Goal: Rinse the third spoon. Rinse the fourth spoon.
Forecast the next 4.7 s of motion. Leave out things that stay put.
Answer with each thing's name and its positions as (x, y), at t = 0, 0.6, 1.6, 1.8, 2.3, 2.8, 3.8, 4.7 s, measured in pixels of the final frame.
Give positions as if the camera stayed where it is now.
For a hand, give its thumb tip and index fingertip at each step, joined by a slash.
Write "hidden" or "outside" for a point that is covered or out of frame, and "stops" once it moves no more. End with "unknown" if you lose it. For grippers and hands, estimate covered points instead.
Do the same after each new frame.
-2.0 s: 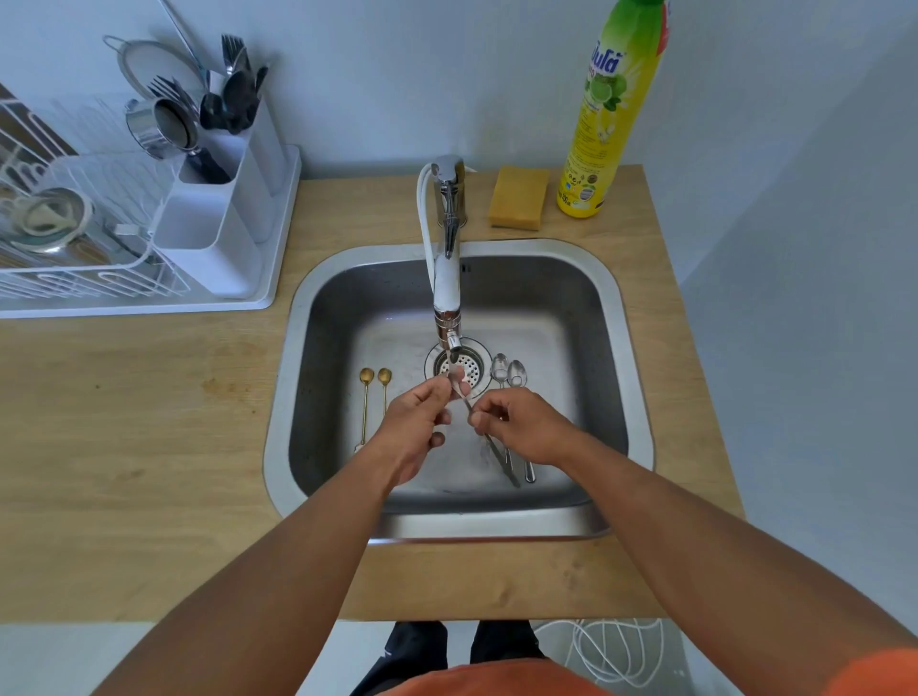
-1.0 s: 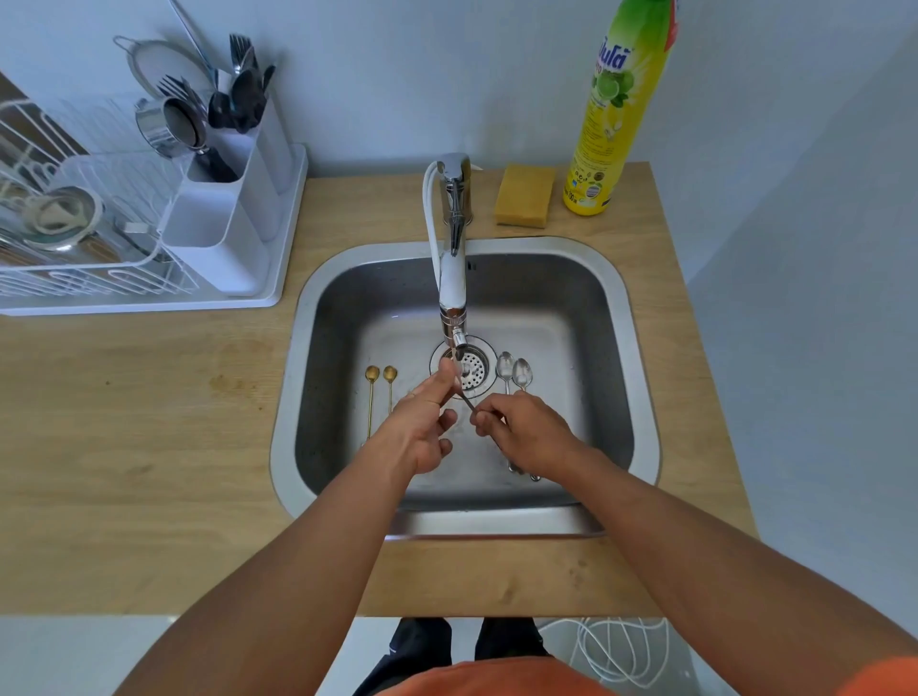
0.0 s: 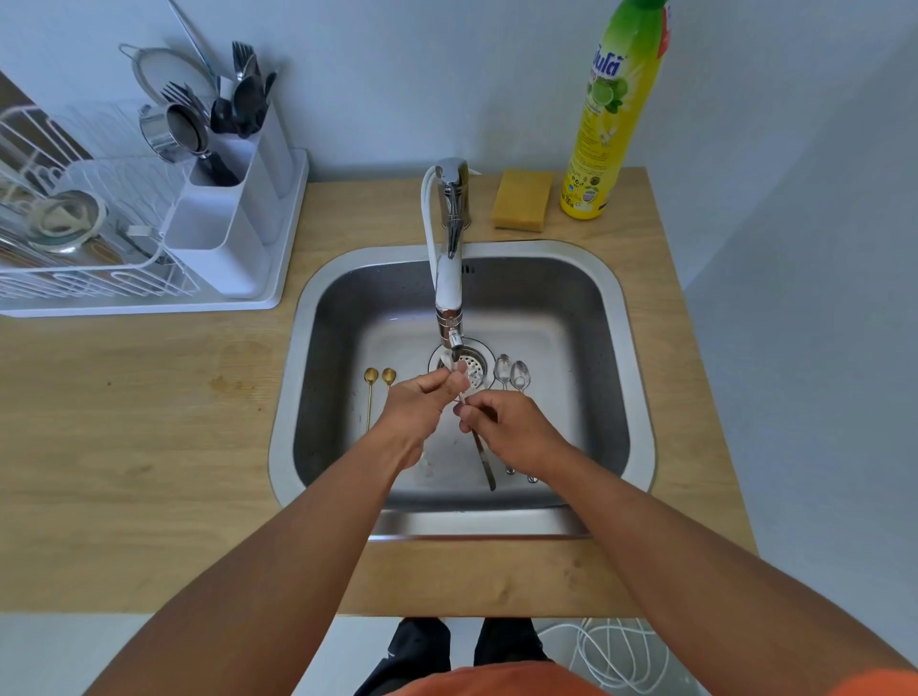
slim silver spoon with small bowl: (473, 431) (460, 419) (443, 412) (441, 403) (461, 397) (514, 402) (536, 417) (534, 415)
gold spoon with flower handle: (389, 390) (389, 390) (389, 390) (389, 390) (389, 390) (389, 390) (376, 359) (429, 372)
left hand: (465, 375)/(467, 371) (462, 386)/(467, 385) (455, 385)/(460, 393) (444, 406)/(444, 406) (410, 451)/(410, 442) (390, 436)/(376, 431) (392, 429)/(379, 435) (445, 427)/(436, 449)
right hand: (463, 406)/(462, 425) (469, 399)/(461, 411) (455, 369)/(450, 376) (448, 364)/(447, 368) (464, 364)/(464, 366) (510, 367)/(511, 377) (531, 388)/(546, 399) (457, 403)/(459, 409)

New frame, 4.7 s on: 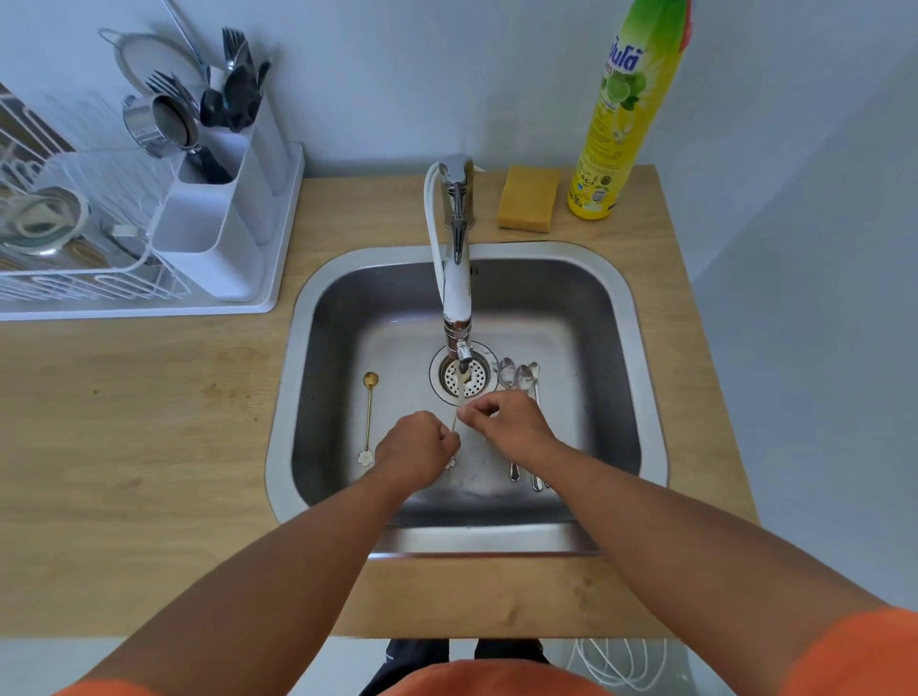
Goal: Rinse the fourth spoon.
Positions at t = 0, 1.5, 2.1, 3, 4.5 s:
gold spoon with flower handle: (456, 419) (489, 427) (489, 426) (496, 416) (499, 418)
left hand: (449, 435)/(440, 459) (461, 394)/(456, 393) (468, 385)/(467, 386) (450, 374)/(474, 384) (467, 369)/(469, 375)

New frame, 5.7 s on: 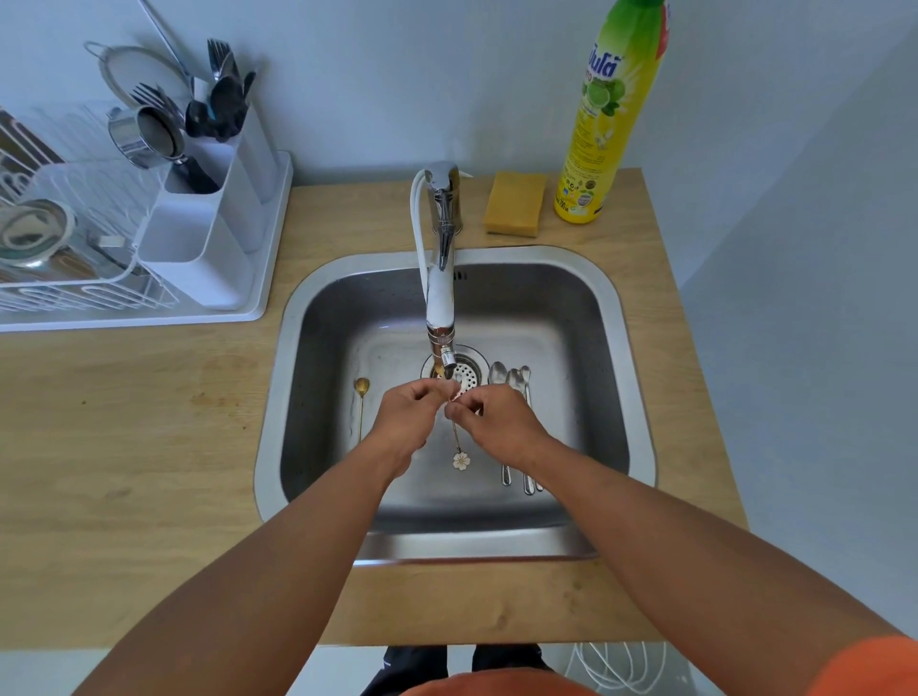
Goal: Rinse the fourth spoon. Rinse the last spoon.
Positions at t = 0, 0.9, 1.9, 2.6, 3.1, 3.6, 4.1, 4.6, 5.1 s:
gold spoon with flower handle: (452, 418) (450, 424) (452, 407) (462, 410) (533, 419) (541, 427) stops
gold spoon with flower handle: (361, 422) (361, 422) (361, 422) (361, 422) (361, 422) (361, 421) (372, 430) (407, 419) (445, 401)
left hand: (449, 378)/(459, 386) (447, 403)/(465, 418) (447, 425)/(460, 434) (465, 432)/(468, 442) (367, 427)/(368, 433) (363, 432)/(359, 442) (374, 437)/(368, 451) (401, 432)/(402, 450) (448, 403)/(442, 412)
right hand: (448, 404)/(460, 426) (458, 385)/(456, 396) (463, 376)/(465, 401) (465, 372)/(469, 399) (537, 404)/(538, 405) (546, 410)/(547, 411) (538, 398)/(547, 400) (472, 409)/(476, 416) (448, 395)/(447, 396)

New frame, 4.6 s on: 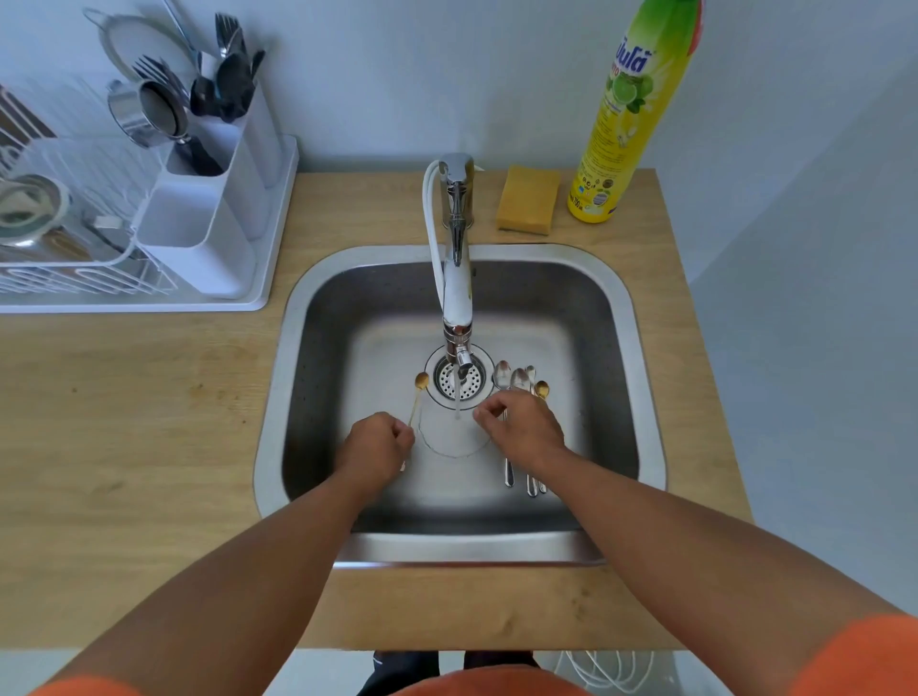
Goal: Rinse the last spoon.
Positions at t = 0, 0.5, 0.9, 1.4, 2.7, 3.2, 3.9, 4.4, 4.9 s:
gold spoon with flower handle: (413, 418) (454, 401) (464, 419) (483, 429) (481, 435) (482, 427) (487, 420) (475, 420) (480, 413)
left hand: (403, 430)/(404, 449) (454, 402)/(447, 410) (446, 404)/(446, 412) (464, 392)/(453, 389) (462, 393)/(459, 390) (434, 371)/(467, 380) (454, 382)/(474, 382) (449, 361)/(469, 365) (448, 369)/(465, 362)
right hand: (478, 408)/(481, 416) (454, 393)/(453, 394) (458, 407)/(455, 415) (471, 422)/(474, 429) (468, 425)/(476, 436) (467, 416)/(481, 429) (473, 415)/(491, 428) (465, 411)/(476, 425) (468, 400)/(473, 415)

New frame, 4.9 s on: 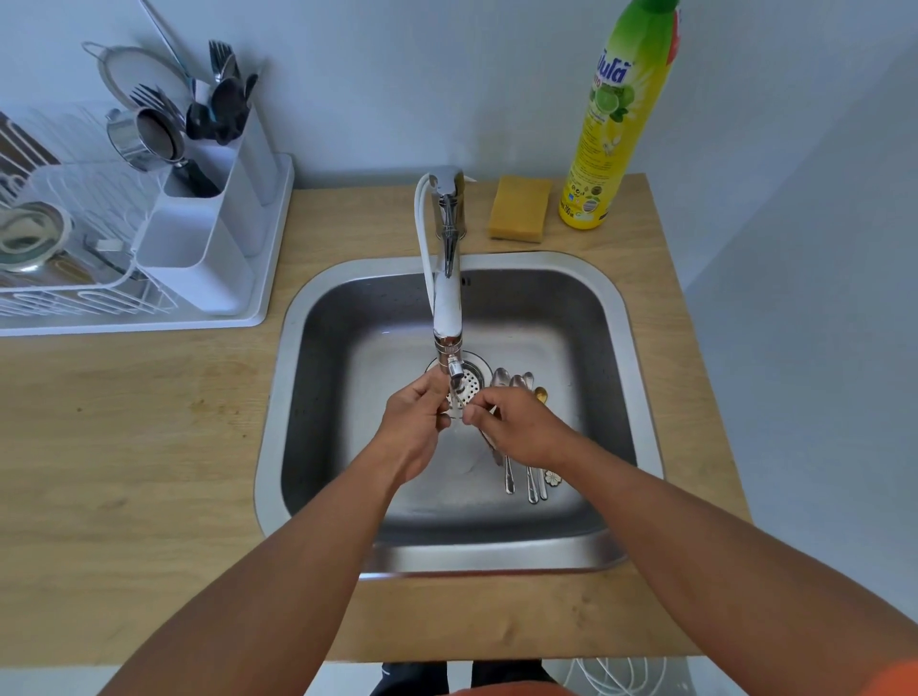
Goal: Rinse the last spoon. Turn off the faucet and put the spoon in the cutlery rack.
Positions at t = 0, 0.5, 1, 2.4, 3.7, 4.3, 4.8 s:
gold spoon with flower handle: (475, 422) (466, 427) (454, 402) (460, 419) (556, 438) stops
left hand: (445, 378)/(461, 371) (436, 376)/(442, 383) (454, 388)/(464, 396) (454, 437)/(466, 450) (363, 247)/(363, 249) (410, 211)/(451, 174) (385, 311)/(385, 306)
right hand: (465, 408)/(470, 424) (442, 396)/(451, 414) (460, 414)/(466, 431) (462, 390)/(459, 407) (567, 433)/(560, 428) (561, 440)/(557, 434) (540, 433)/(540, 430)

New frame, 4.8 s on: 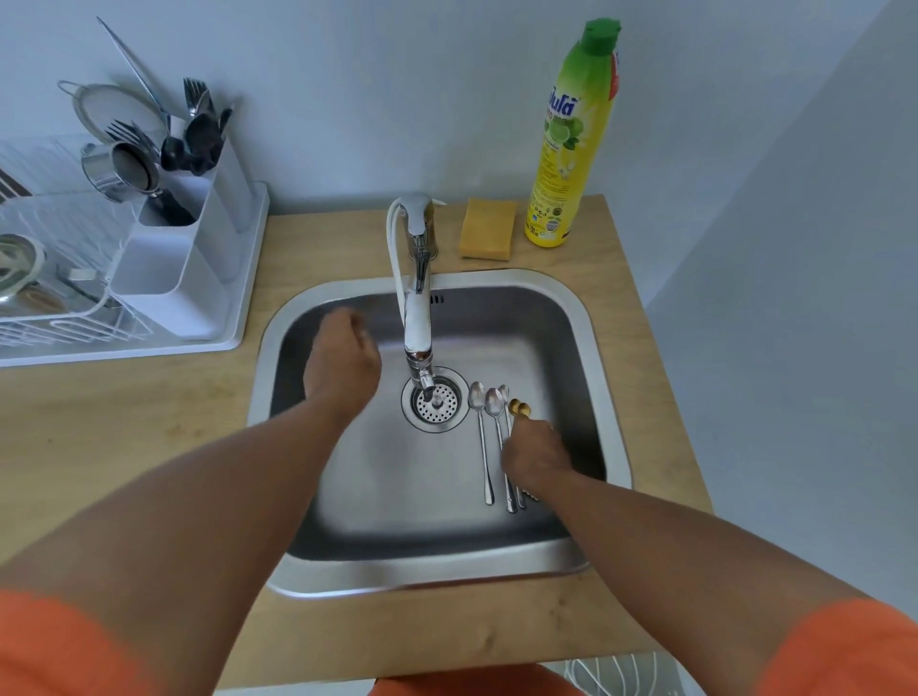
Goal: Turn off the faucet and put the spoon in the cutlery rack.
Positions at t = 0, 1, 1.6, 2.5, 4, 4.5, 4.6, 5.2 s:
long silver spoon: (482, 442) (480, 441) (444, 452) (145, 224) (161, 294) stops
long silver spoon: (502, 449) (501, 447) (494, 455) (377, 448) (165, 288) stops
left hand: (360, 330)/(360, 326) (481, 436)/(469, 443) (452, 447)/(442, 454) (120, 219)/(105, 227) (231, 364)/(236, 376) (361, 376)/(360, 386) (395, 383)/(393, 393) (499, 442)/(477, 442)
right hand: (516, 443)/(516, 440) (506, 448)/(509, 450) (492, 450)/(496, 452) (379, 446)/(378, 450) (218, 293)/(223, 316) (439, 445)/(435, 454) (467, 454)/(465, 463) (524, 457)/(529, 457)

